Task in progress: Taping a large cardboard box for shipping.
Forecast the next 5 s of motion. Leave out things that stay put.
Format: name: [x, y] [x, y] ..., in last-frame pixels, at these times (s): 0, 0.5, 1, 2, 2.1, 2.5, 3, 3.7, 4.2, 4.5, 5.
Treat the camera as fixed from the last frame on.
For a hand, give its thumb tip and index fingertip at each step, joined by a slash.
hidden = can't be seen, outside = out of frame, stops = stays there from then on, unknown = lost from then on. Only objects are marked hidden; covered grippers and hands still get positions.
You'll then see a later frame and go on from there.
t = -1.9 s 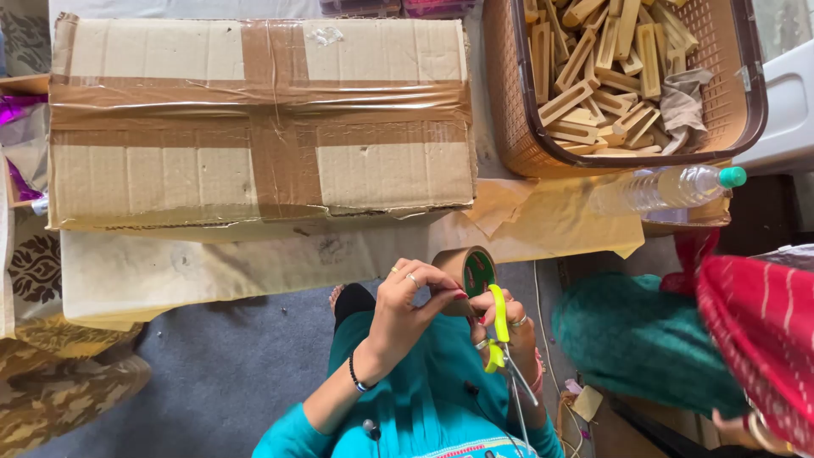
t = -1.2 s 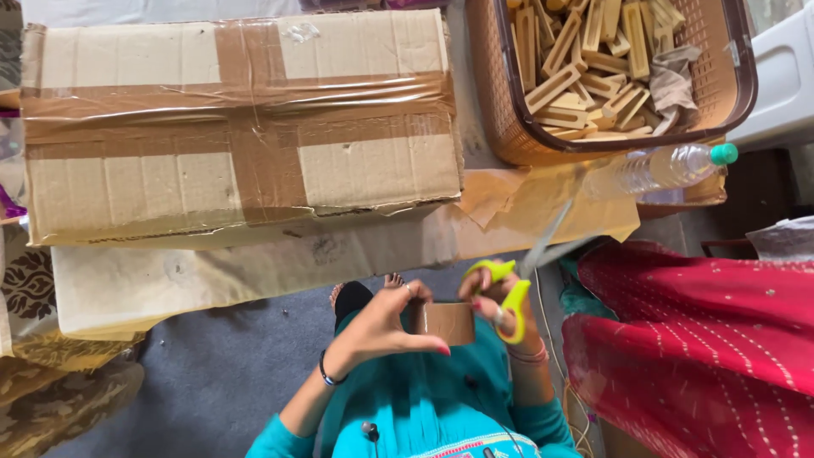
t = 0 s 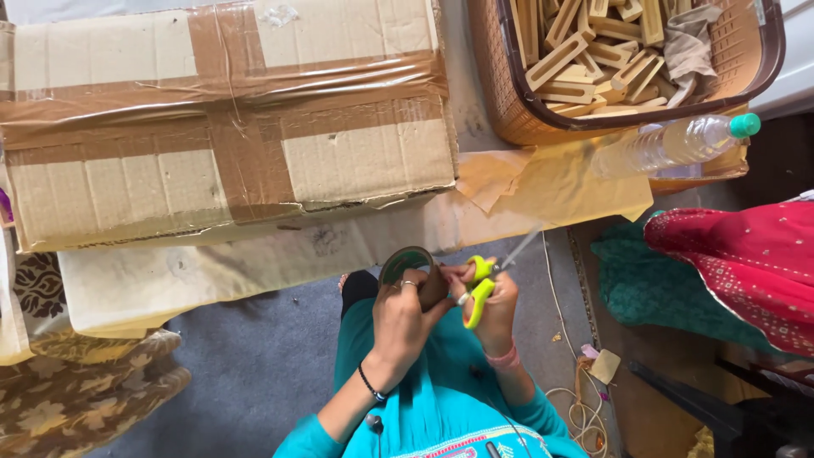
brown packing tape roll: [413, 277] [406, 272] [399, 266] [404, 258] [413, 257] [411, 279] [433, 271] [407, 269] [415, 291] [400, 305] [426, 245]
yellow-handled scissors: [488, 280] [478, 284] [434, 294] [478, 278] [485, 271] [540, 246] [476, 283] [489, 214] [464, 207] stops
left hand: [450, 301]/[424, 278] [441, 293]/[422, 273] [426, 291]/[426, 276] [440, 279]/[430, 262] [444, 287]/[431, 257] [414, 303]/[396, 267] [432, 276]/[418, 246] [371, 255]/[376, 249] [387, 274]/[388, 269] [369, 279]/[373, 272] [391, 200]/[399, 204]
right hand: [450, 275]/[462, 280] [439, 278]/[456, 276] [430, 285]/[445, 275] [442, 266]/[462, 269] [451, 258]/[465, 265] [488, 263]/[506, 240] [430, 305]/[459, 275] [486, 225]/[496, 217] [452, 202]/[493, 164] [409, 205]/[403, 177] [422, 209]/[421, 186]

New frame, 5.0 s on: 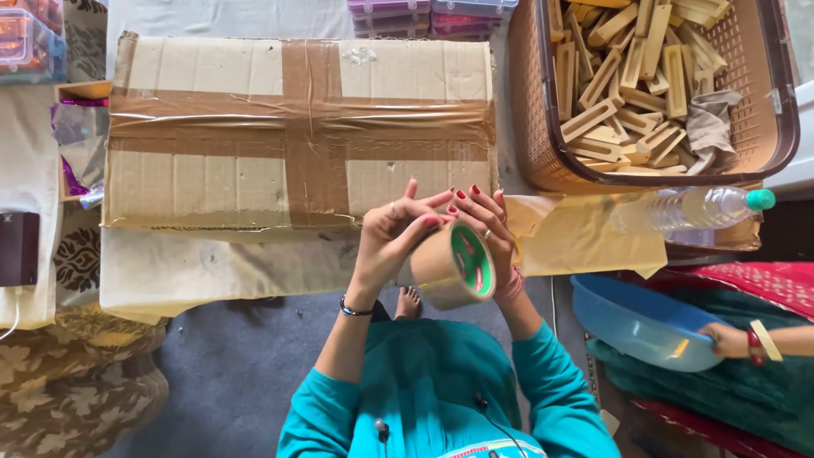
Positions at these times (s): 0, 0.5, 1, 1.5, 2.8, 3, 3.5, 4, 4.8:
brown packing tape roll: [454, 265] [461, 295] [501, 285] [506, 269] [566, 199] [569, 198] [558, 200] [555, 200] [556, 208]
left hand: [430, 217]/[436, 222] [434, 267]/[434, 258] [386, 284]/[391, 281] [366, 255]/[367, 249] [336, 214]/[329, 215] [342, 215]/[332, 217] [332, 212]/[324, 215] [336, 216]/[322, 223] [330, 207]/[321, 203]
right hand: [453, 231]/[455, 210] [466, 346]/[489, 322] [483, 329]/[514, 302] [511, 314]/[538, 285] [552, 215]/[590, 213] [558, 211]/[595, 209] [548, 215]/[583, 210] [544, 214]/[581, 208] [542, 212]/[578, 214]

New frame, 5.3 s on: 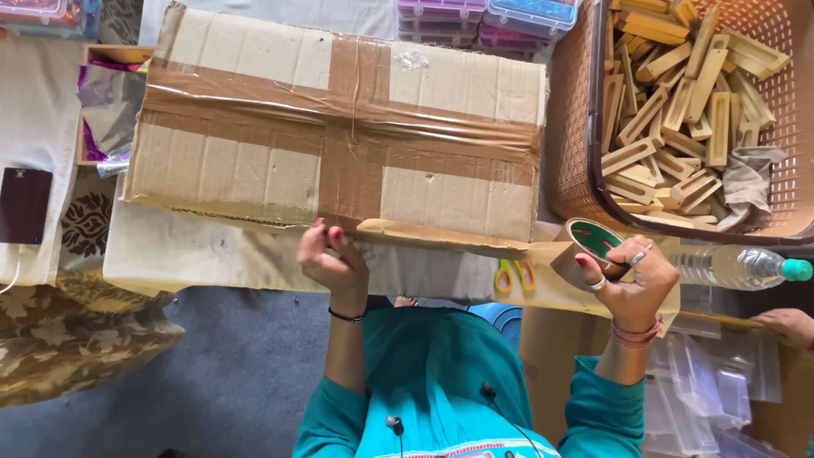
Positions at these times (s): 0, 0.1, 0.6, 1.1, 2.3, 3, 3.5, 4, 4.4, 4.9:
brown packing tape roll: [590, 253] [591, 252] [589, 257] [587, 261] [587, 241] [602, 235] [605, 252] [612, 253] stops
yellow-handled scissors: [513, 271] [513, 271] [513, 271] [513, 271] [513, 271] [513, 271] [520, 291] [528, 313] [535, 355] [534, 300]
left hand: [337, 227]/[323, 224] [346, 252]/[334, 252] [414, 250]/[401, 216] [487, 270]/[509, 254] [539, 266]/[545, 241] [604, 267]/[604, 241] [589, 269]/[601, 257] [580, 266]/[601, 259] [580, 261]/[603, 256] [581, 267]/[603, 254]
right hand: [578, 254]/[614, 260] [579, 254]/[614, 258] [577, 259]/[613, 264] [573, 264]/[608, 270] [575, 252]/[605, 253] [596, 256]/[606, 249] [514, 283]/[536, 267] [527, 328]/[536, 323] [514, 375]/[523, 336] [507, 332]/[520, 292]

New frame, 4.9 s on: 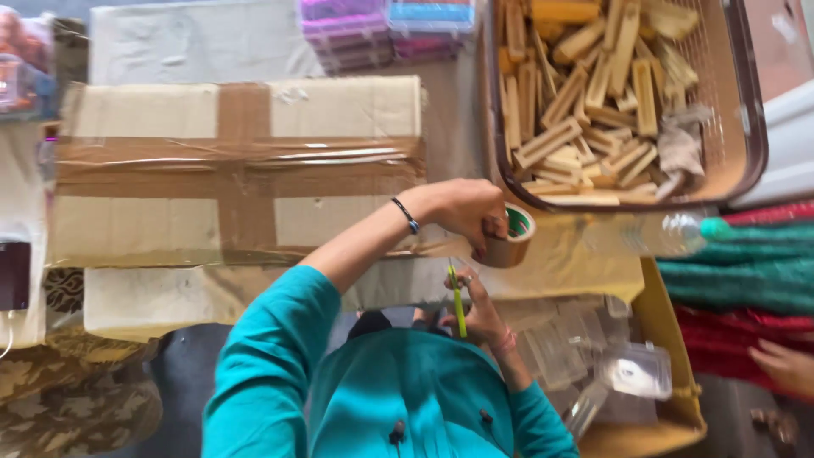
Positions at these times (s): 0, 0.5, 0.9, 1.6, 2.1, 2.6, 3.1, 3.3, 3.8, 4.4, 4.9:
brown packing tape roll: [506, 235] [495, 231] [494, 233] [493, 237] [581, 212] [463, 257] [368, 294] [368, 288] [360, 275] [363, 273] [348, 289]
yellow-handled scissors: [457, 293] [454, 290] [452, 290] [453, 285] [483, 279] [455, 255] [466, 251] stops
left hand: [478, 255]/[497, 238] [469, 253]/[491, 236] [467, 252]/[487, 238] [468, 251]/[486, 237] [547, 235]/[576, 208] [404, 348]/[408, 337] [400, 299]/[402, 258] [391, 292]/[402, 252] [383, 284]/[403, 247] [393, 270]/[399, 248] [373, 286]/[393, 263]
right hand: [438, 328]/[449, 286] [439, 321]/[445, 281] [434, 322]/[442, 288] [439, 314]/[450, 298] [472, 286]/[488, 277] [467, 258]/[454, 235] [439, 246]/[441, 244] [439, 247]/[441, 246] [429, 236]/[430, 233] [423, 235]/[425, 234] [438, 215]/[438, 218]

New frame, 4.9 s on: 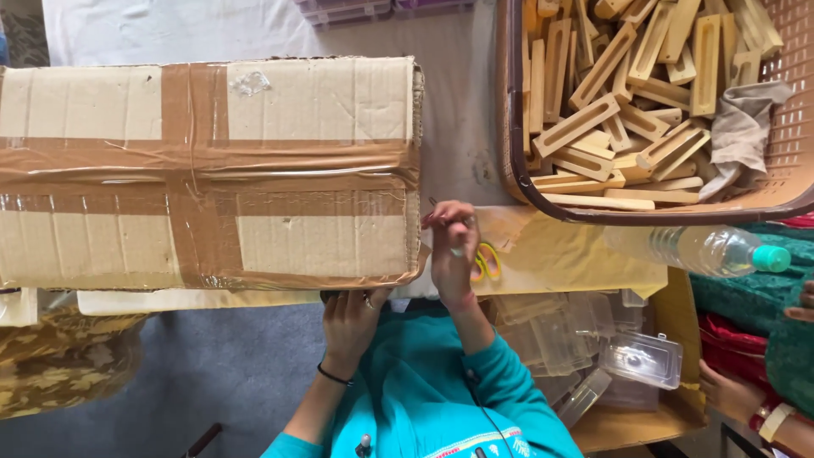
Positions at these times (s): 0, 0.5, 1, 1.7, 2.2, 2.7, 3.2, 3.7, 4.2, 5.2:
brown packing tape roll: [341, 296] [350, 290] [340, 292] [344, 287] [337, 297] [404, 376] [462, 375] [436, 341] [414, 315] [409, 313]
left hand: [369, 291]/[390, 271] [374, 293]/[391, 274] [367, 286]/[377, 267] [367, 287]/[373, 271] [361, 288]/[363, 264] [411, 334]/[348, 264] [438, 445]/[421, 324] [443, 370]/[442, 337] [441, 344]/[436, 325] [425, 348]/[427, 326]
right hand: [442, 231]/[442, 229] [431, 267]/[426, 211] [436, 274]/[446, 216] [422, 293]/[444, 225] [418, 310]/[436, 239] [470, 439]/[430, 322] [478, 408]/[479, 357] [469, 368]/[485, 328] [451, 337]/[459, 327] [468, 331]/[470, 321]

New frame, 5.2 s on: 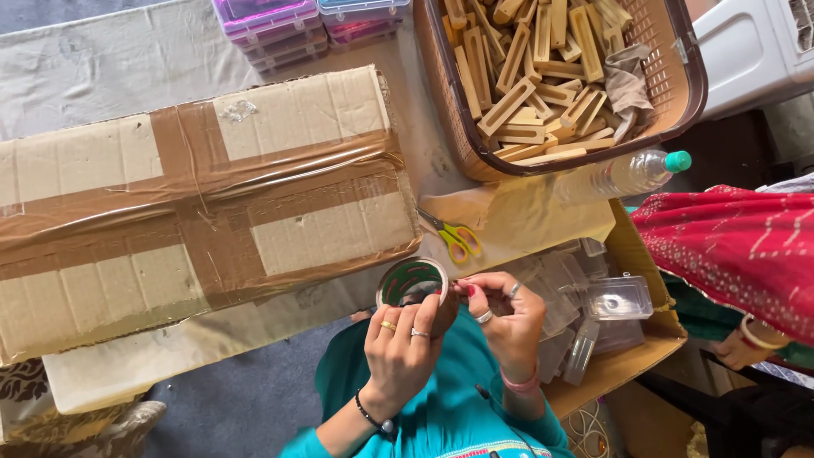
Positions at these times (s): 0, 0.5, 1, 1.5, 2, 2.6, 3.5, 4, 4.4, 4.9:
brown packing tape roll: [415, 291] [410, 292] [436, 322] [460, 312] [466, 304] [480, 291] [442, 287] [438, 284] [437, 282] [458, 265]
left hand: [438, 318]/[435, 294] [434, 315]/[434, 289] [434, 347]/[427, 304] [441, 314]/[434, 287] [427, 272]/[429, 266] [455, 173]/[443, 179] [440, 143]/[422, 142] [432, 141]/[421, 138] [435, 142]/[420, 137] [446, 66]/[446, 59]
right hand: [470, 291]/[469, 283] [449, 297]/[455, 290] [494, 297]/[465, 272] [474, 321]/[469, 302] [456, 343]/[474, 312] [467, 318]/[512, 277] [452, 289]/[446, 254] [444, 287]/[441, 248] [445, 286]/[442, 247] [467, 289]/[481, 246]

